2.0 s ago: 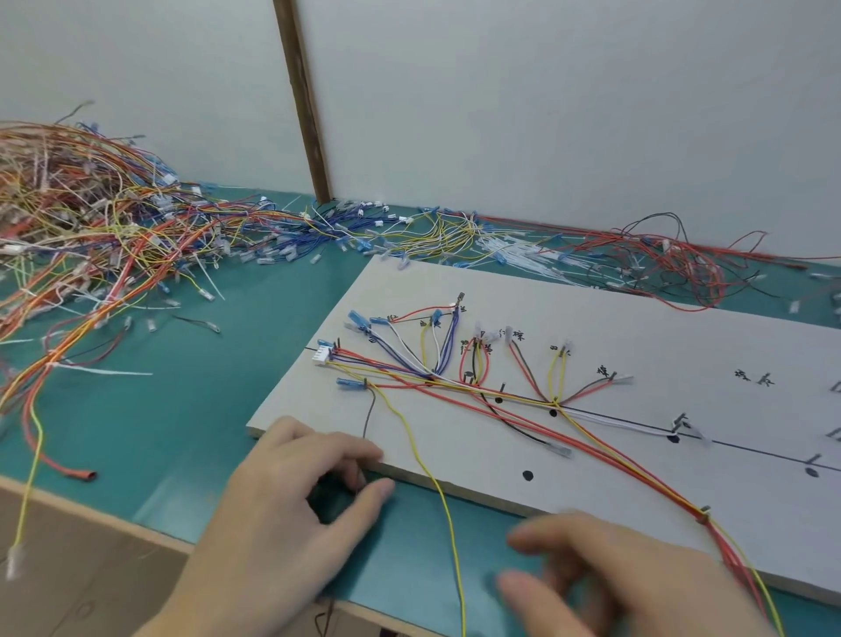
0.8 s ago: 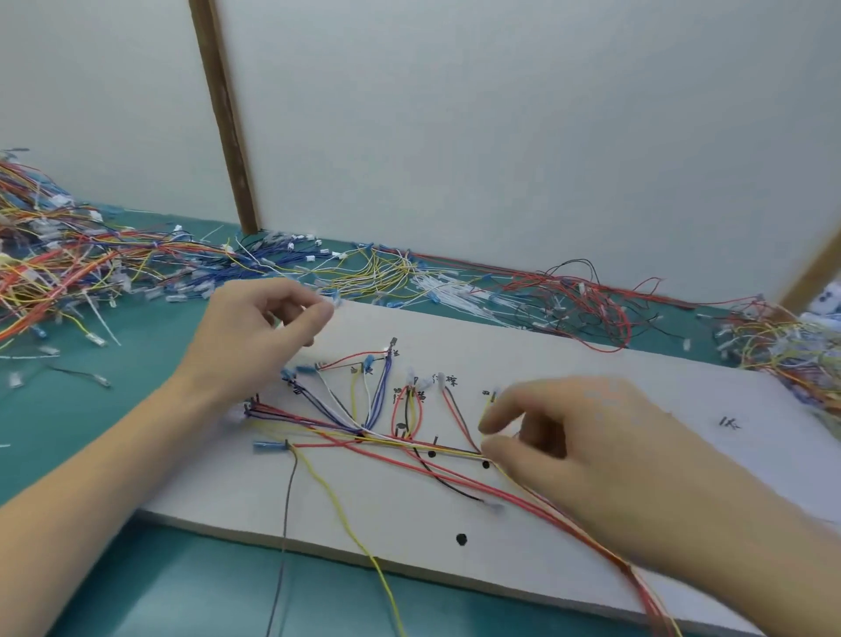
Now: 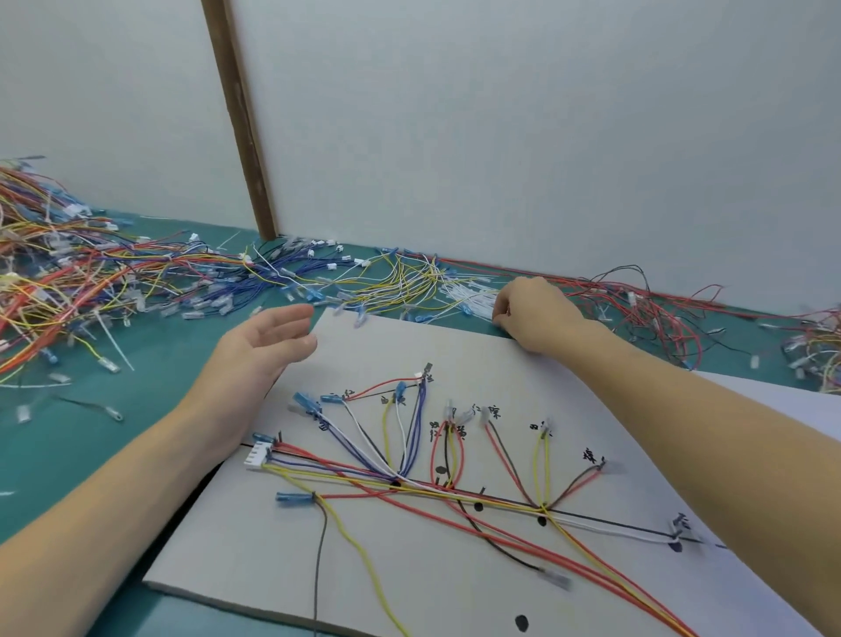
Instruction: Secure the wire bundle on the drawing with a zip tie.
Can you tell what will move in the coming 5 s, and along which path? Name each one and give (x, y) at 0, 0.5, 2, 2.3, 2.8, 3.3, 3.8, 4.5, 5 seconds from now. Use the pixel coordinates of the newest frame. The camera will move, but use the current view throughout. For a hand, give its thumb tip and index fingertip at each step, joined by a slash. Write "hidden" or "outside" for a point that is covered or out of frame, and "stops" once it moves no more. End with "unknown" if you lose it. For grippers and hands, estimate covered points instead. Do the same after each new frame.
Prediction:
white drawing board: (578, 506) (599, 515) (587, 557) (598, 547) (692, 554) stops
multicolored wire bundle: (440, 491) (440, 491) (440, 491) (440, 491) (440, 491) (440, 491) (440, 491) (515, 521) (513, 520)
white zip tie: hidden (497, 309) (489, 407) (508, 404) (536, 356) (520, 369) (506, 389) (475, 412) (468, 432)
left hand: (318, 348)/(320, 309) (334, 351)/(340, 316) (347, 357)/(356, 334) (380, 360)/(391, 340) (491, 403)/(496, 405) (489, 401)/(493, 407) (446, 447)/(447, 446) (454, 576)/(456, 546) (455, 517)/(449, 517)
right hand: (504, 318)/(501, 322) (493, 315)/(495, 315) (490, 396)/(477, 418) (509, 412)/(497, 409) (537, 363)/(523, 365) (532, 362)/(519, 374) (509, 393)/(502, 396) (476, 412)/(476, 429) (465, 436)/(473, 453)

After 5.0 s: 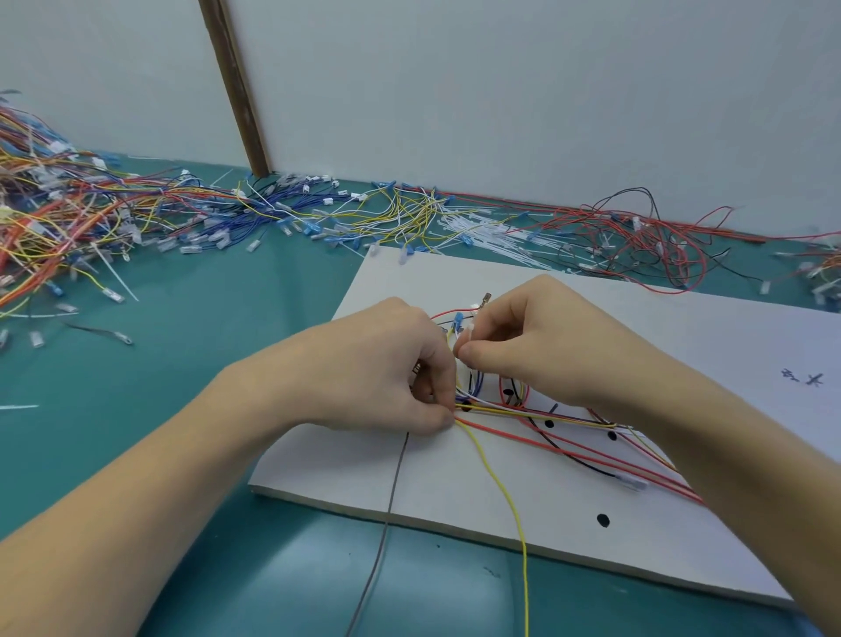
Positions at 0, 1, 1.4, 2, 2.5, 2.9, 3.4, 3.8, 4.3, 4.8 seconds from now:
multicolored wire bundle: (506, 411) (499, 412) (480, 404) (486, 408) (466, 401) (463, 408) (459, 410) (464, 409) (474, 409) (478, 409)
white zip tie: (464, 341) (461, 363) (461, 372) (461, 387) (460, 400) (453, 397) (446, 392) (453, 379) (465, 382) (466, 386)
left hand: (451, 416)/(446, 415) (448, 400)/(455, 397) (436, 400)/(461, 410) (482, 490)/(466, 425) (466, 370)/(463, 388) (467, 367)/(438, 353) (465, 363)/(457, 354) (452, 392)/(453, 378) (453, 389)/(474, 376) (455, 392)/(474, 373)
right hand: (461, 345)/(469, 361) (471, 360)/(444, 363) (467, 413)/(454, 396) (477, 415)/(440, 382) (469, 387)/(443, 375) (473, 386)/(456, 357) (456, 384)/(457, 374) (461, 381)/(460, 379) (472, 375)/(468, 355) (474, 377)/(466, 361)

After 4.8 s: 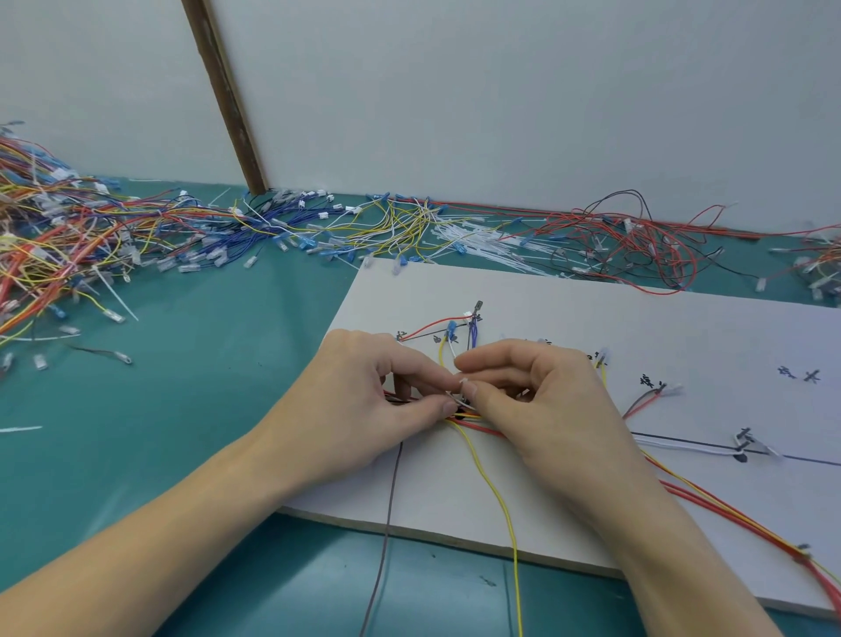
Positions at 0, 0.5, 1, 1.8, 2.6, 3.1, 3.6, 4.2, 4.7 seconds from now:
white zip tie: (459, 395) (457, 397) (458, 397) (463, 395) (465, 375) (456, 364) (459, 367) (458, 375) (461, 382)
left hand: (447, 401)/(465, 381) (447, 402)/(463, 382) (452, 401)/(466, 384) (460, 405)/(463, 392) (478, 394)/(463, 400) (463, 371)/(468, 380) (460, 375)/(459, 389) (463, 382)/(456, 397) (457, 395)/(451, 406)
right hand: (467, 385)/(457, 370) (465, 384)/(458, 374) (468, 387)/(454, 380) (469, 374)/(459, 369) (478, 384)/(453, 359) (476, 356)/(450, 337) (468, 344)/(458, 332) (467, 355)/(467, 361) (458, 345)/(456, 348)

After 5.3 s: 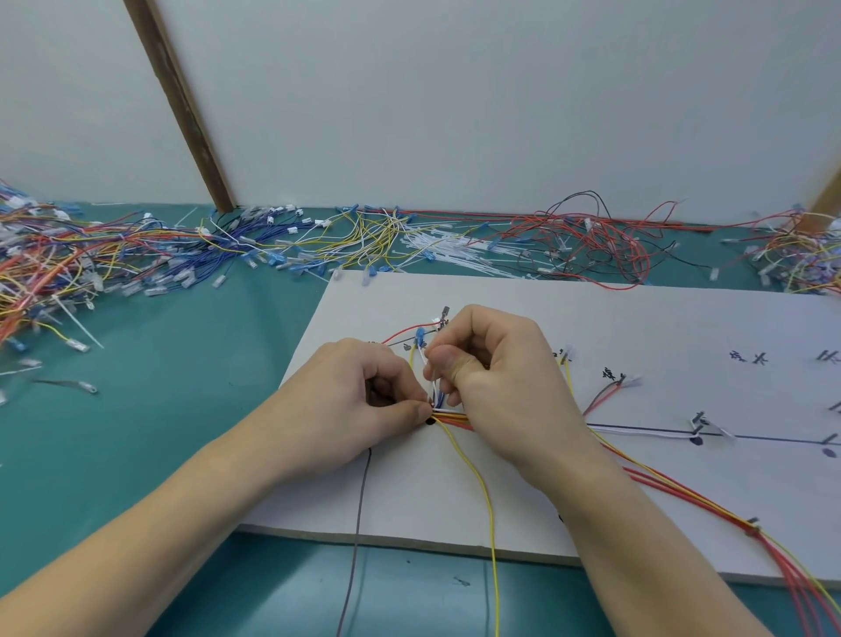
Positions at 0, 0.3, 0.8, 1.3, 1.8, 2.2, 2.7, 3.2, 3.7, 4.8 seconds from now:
multicolored wire bundle: (451, 418) (450, 417) (448, 417) (466, 419) (459, 417) (454, 415) (457, 415) (463, 417) (481, 419) (481, 419)
white zip tie: (432, 391) (432, 391) (429, 392) (427, 371) stops
white zip tie: hidden hidden hidden hidden hidden hidden (471, 263) (530, 246) (558, 307) (527, 359)
left hand: (426, 410)/(418, 417) (424, 412)/(416, 420) (422, 411)/(415, 422) (425, 408)/(425, 415) (397, 366)/(411, 358) (407, 377)/(418, 369) (407, 375)/(418, 371) (404, 380)/(415, 377) (449, 332)/(479, 310) (515, 358)/(516, 354)
right hand: (435, 355)/(431, 363) (434, 358)/(428, 365) (430, 361)/(425, 367) (433, 325)/(428, 334) (485, 246)/(473, 244) (457, 261)/(456, 263) (474, 251)/(466, 254) (533, 235)/(516, 235) (557, 299)/(551, 303) (537, 352)/(530, 365)

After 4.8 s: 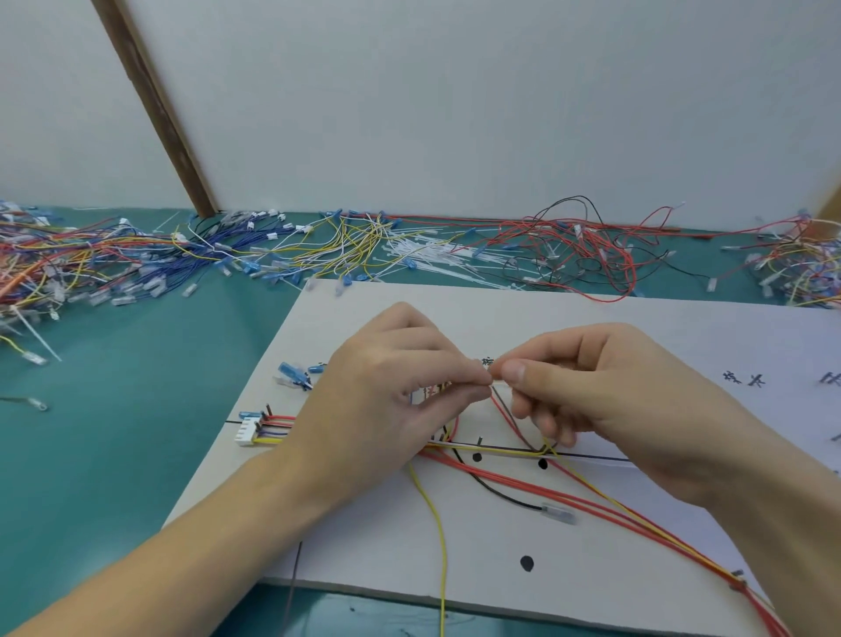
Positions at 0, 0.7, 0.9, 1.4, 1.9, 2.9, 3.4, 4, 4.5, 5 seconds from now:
white zip tie: (494, 381) (502, 406) (504, 419) (468, 425) (455, 428) (443, 417) (448, 406) (449, 393) stops
left hand: (481, 379)/(483, 374) (422, 399)/(423, 405) (439, 399)/(429, 397) (422, 408)/(425, 410) (422, 408)/(421, 415) (428, 393)/(428, 402) (427, 401)/(430, 400) (441, 403)/(434, 393) (447, 405)/(434, 395) (444, 408)/(423, 398)
right hand: (505, 374)/(497, 387) (552, 398)/(554, 422) (549, 405)/(558, 427) (510, 406)/(513, 427) (488, 414)/(491, 438) (461, 414)/(448, 420) (449, 417)/(462, 402) (456, 398)/(448, 387) (455, 394)/(442, 397) (453, 399)/(444, 405)

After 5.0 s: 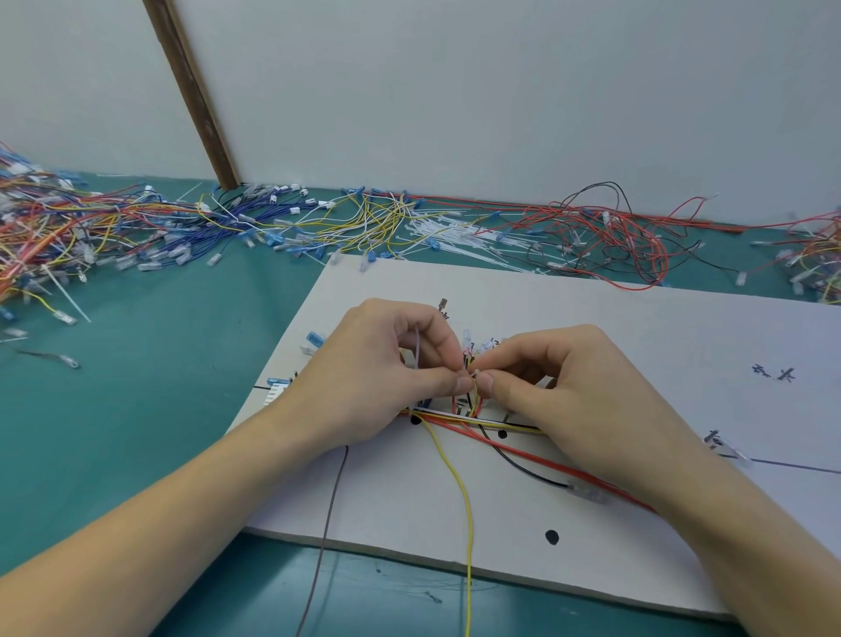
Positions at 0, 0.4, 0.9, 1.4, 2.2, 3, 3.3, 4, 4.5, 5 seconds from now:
multicolored wire bundle: (463, 419) (464, 419) (463, 420) (464, 420) (462, 421) (465, 421) (465, 420) (496, 427) (514, 429) (510, 424)
white zip tie: (473, 374) (475, 376) (478, 378) (478, 378) (476, 377) (479, 379) (488, 387) (490, 369) stops
left hand: (471, 385)/(452, 373) (477, 382)/(475, 352) (471, 389)/(472, 373) (472, 381)/(469, 383) (459, 382)/(468, 380) (469, 382)/(476, 378) (463, 388)/(464, 391) (484, 378)/(468, 389) (495, 367)/(473, 383) (483, 369)/(478, 375)
right hand: (481, 377)/(473, 381) (475, 383)/(478, 380) (486, 376)/(485, 384) (490, 378)/(489, 387) (481, 390)/(475, 385) (488, 369)/(488, 382) (514, 362)/(508, 376) (499, 351)/(502, 367) stops

